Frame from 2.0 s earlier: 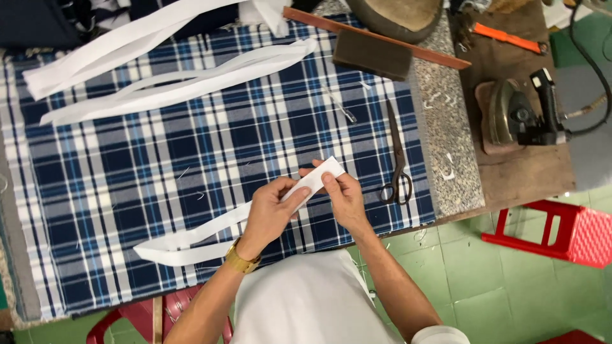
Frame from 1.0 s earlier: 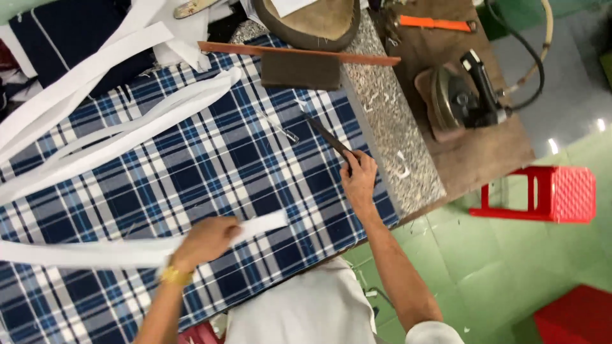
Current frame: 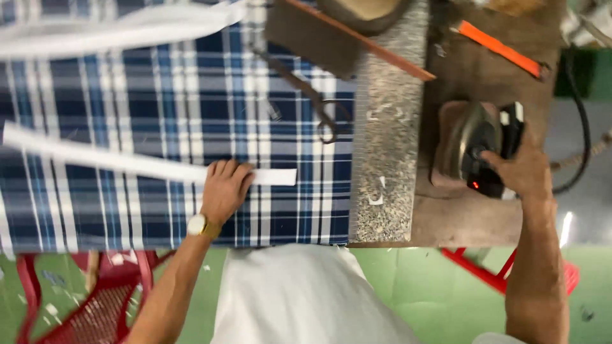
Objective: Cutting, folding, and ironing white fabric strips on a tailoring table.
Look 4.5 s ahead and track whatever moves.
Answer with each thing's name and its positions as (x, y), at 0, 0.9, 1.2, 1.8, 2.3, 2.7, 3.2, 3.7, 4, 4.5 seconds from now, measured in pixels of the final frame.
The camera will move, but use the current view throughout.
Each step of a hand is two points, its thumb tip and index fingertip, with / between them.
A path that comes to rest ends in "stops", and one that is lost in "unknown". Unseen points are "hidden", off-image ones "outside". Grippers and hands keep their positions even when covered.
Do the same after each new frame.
long white fabric strip: (143, 166) (113, 150) (103, 153) (97, 149) (97, 149) (104, 151) (105, 150) (140, 155) (124, 160) (149, 217)
steam iron with black handle: (488, 150) (306, 204) (267, 183) (265, 178) (259, 175) (268, 177) (283, 181) (402, 205) (485, 165) (477, 162)
left hand: (253, 174)/(250, 168) (236, 168)/(231, 166) (226, 165)/(222, 161) (215, 162)/(219, 157) (214, 164)/(210, 159) (222, 167)/(213, 162) (226, 167)/(219, 161) (230, 170)/(219, 158) (233, 175)/(229, 169) (237, 183)/(243, 183)
right hand: (485, 154)/(522, 118) (277, 210)/(301, 195) (234, 194)/(256, 181) (238, 196)/(258, 185) (231, 194)/(255, 184) (242, 192)/(264, 184) (257, 193)/(278, 188) (386, 183)/(405, 193) (488, 128)/(492, 154) (259, 181)/(261, 141)

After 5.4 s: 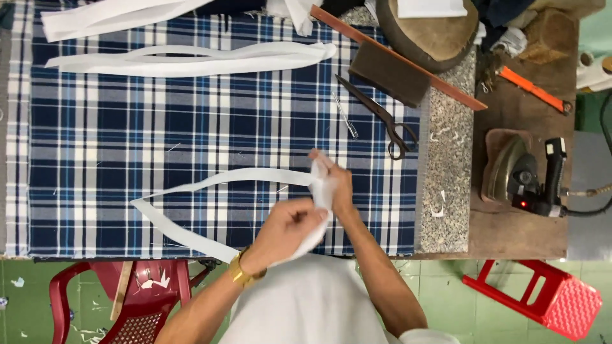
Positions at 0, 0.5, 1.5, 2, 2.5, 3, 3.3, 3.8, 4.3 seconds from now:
long white fabric strip: (244, 175) (280, 178) (218, 175) (212, 167) (213, 187) (218, 188) (220, 200) (224, 215) (225, 215)
left hand: (324, 210)/(317, 229) (278, 185)/(281, 178) (295, 194)/(293, 200) (305, 205)/(305, 202) (327, 226)/(321, 193) (322, 224)/(319, 192) (317, 224)/(313, 196) (315, 219)/(313, 203) (314, 215)/(314, 201)
right hand: (316, 168)/(310, 152) (367, 135)/(353, 128) (325, 215)/(331, 176) (333, 203)/(330, 196) (341, 220)/(335, 214) (340, 217)/(332, 216) (326, 230)/(328, 212) (325, 220)/(323, 214) (321, 217)/(323, 213)

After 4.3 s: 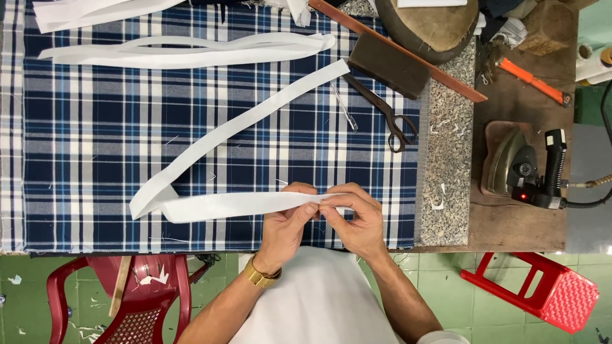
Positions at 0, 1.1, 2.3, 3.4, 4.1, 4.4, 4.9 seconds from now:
long white fabric strip: (225, 204) (227, 195) (225, 171) (234, 154) (208, 170) (213, 169) (212, 164)
large dark tailor's scissors: (384, 108) (384, 108) (384, 108) (384, 108) (387, 140) (360, 181) (322, 188)
left hand: (315, 205)/(314, 191) (311, 193)/(315, 187) (315, 192)/(317, 193) (312, 182)/(314, 183) (299, 180)/(301, 177) (301, 169)/(302, 168) (299, 164)/(302, 157)
right hand: (322, 205)/(323, 202) (331, 197)/(328, 197) (329, 197)/(327, 195) (339, 179)/(330, 181) (388, 179)/(394, 150) (355, 216)/(344, 196) (330, 245)/(314, 199)

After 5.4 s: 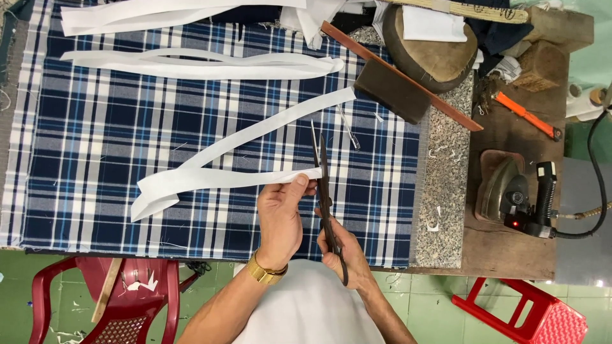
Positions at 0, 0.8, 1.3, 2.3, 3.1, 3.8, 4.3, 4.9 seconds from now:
long white fabric strip: (222, 180) (220, 179) (218, 177) (219, 169) (218, 152) (222, 142) (225, 134) (227, 130)
left hand: (303, 178)/(307, 173) (301, 180)/(306, 174) (302, 179)/(307, 174) (304, 178)/(309, 175) (301, 178)/(307, 180) (302, 180)/(307, 181) stops
right hand: (326, 256)/(316, 208) (321, 251)/(318, 209) (331, 229)/(320, 211) (332, 254)/(321, 208) (331, 258)/(320, 210) (337, 259)/(321, 214) (337, 261)/(322, 218) (336, 263)/(323, 222)

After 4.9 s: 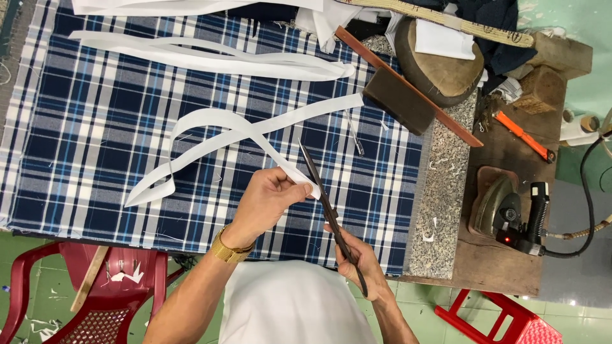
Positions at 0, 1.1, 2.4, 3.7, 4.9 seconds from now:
long white fabric strip: (239, 125) (234, 110) (238, 145) (252, 161) (267, 113)
large dark tailor's scissors: (330, 214) (329, 218) (394, 179) (399, 161) (400, 176)
left hand: (312, 188)/(315, 186) (312, 190)/(314, 192) (306, 204)/(312, 192) (325, 207)/(330, 182) (306, 197)/(307, 183)
right hand: (341, 266)/(327, 224) (337, 267)/(327, 228) (373, 200)/(387, 196) (332, 203)/(335, 186) (392, 204)/(402, 185)

